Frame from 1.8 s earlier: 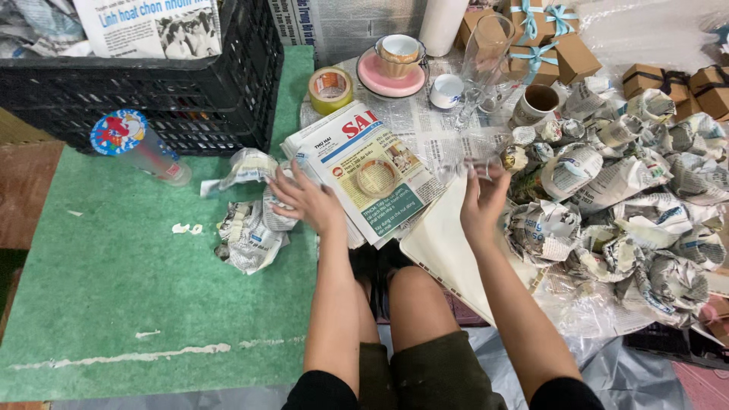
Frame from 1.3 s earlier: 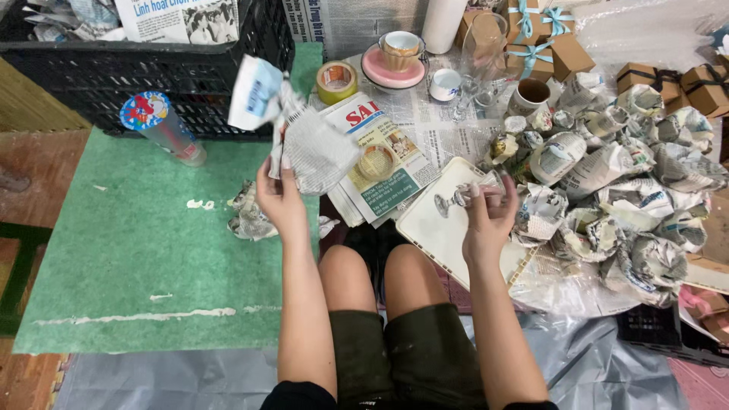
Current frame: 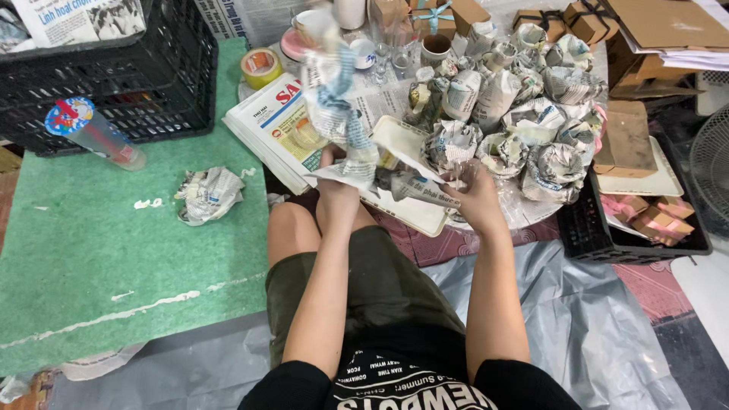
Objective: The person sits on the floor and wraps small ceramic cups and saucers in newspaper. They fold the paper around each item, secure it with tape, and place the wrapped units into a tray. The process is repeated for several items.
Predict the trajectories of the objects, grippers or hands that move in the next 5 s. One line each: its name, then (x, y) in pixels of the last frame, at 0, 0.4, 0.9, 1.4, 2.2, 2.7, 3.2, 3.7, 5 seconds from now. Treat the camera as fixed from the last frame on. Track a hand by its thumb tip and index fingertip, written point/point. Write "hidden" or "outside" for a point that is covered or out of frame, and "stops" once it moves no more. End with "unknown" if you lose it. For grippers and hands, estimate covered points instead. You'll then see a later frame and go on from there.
small clear stemmed glass: (458, 179) (472, 181) (440, 192) (486, 175) (387, 192) (399, 194) (449, 195) (404, 170) (440, 201)
crumpled newspaper sheet: (362, 148) (337, 144) (313, 149) (326, 154) (320, 135) (337, 162) (352, 141) (351, 134) (345, 158)
left hand: (355, 161)/(344, 150) (330, 154)/(321, 152) (323, 168)/(296, 155) (313, 165)/(297, 154) (343, 174)/(324, 161) (319, 167)/(312, 157) (316, 140)/(312, 133) (357, 140)/(343, 122) (330, 169)/(311, 152)
right hand: (440, 186)/(452, 170) (445, 184)/(461, 171) (415, 205)/(421, 184) (454, 177)/(472, 177) (375, 199)/(389, 188) (382, 206)/(394, 197) (421, 190)/(435, 190) (390, 178)/(398, 162) (415, 195)/(430, 197)

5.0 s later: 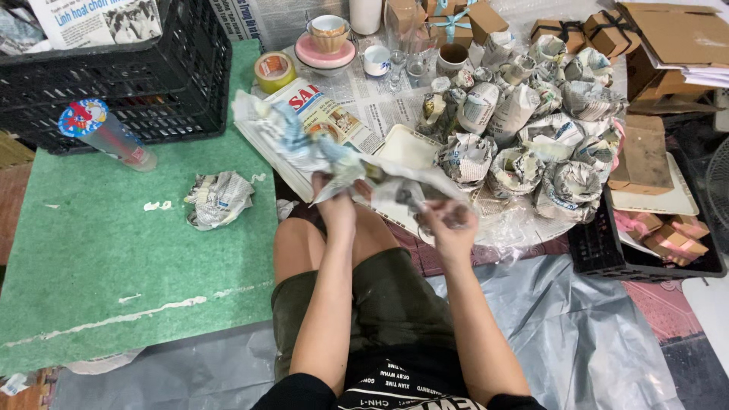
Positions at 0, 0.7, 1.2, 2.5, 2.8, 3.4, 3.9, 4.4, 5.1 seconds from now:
small clear stemmed glass: (453, 216) (417, 209) (434, 181) (477, 200) (483, 209) (488, 223) (502, 214) (486, 222) (471, 212)
crumpled newspaper sheet: (359, 169) (349, 171) (377, 173) (405, 191) (409, 197) (411, 199) (404, 197) (403, 237) (408, 217)
left hand: (343, 180)/(325, 161) (361, 181)/(341, 162) (373, 176)/(372, 161) (368, 183)/(365, 177) (365, 194)/(370, 182) (359, 198)/(368, 192) (363, 186)/(340, 144) (398, 208)/(416, 198) (404, 180)/(403, 171)
right hand: (428, 210)/(444, 213) (399, 216)/(415, 209) (414, 194)/(427, 171) (459, 192)/(467, 189) (449, 207)/(477, 196) (465, 214)/(474, 210) (472, 207)/(489, 210) (451, 221)/(469, 220) (446, 218)/(457, 214)

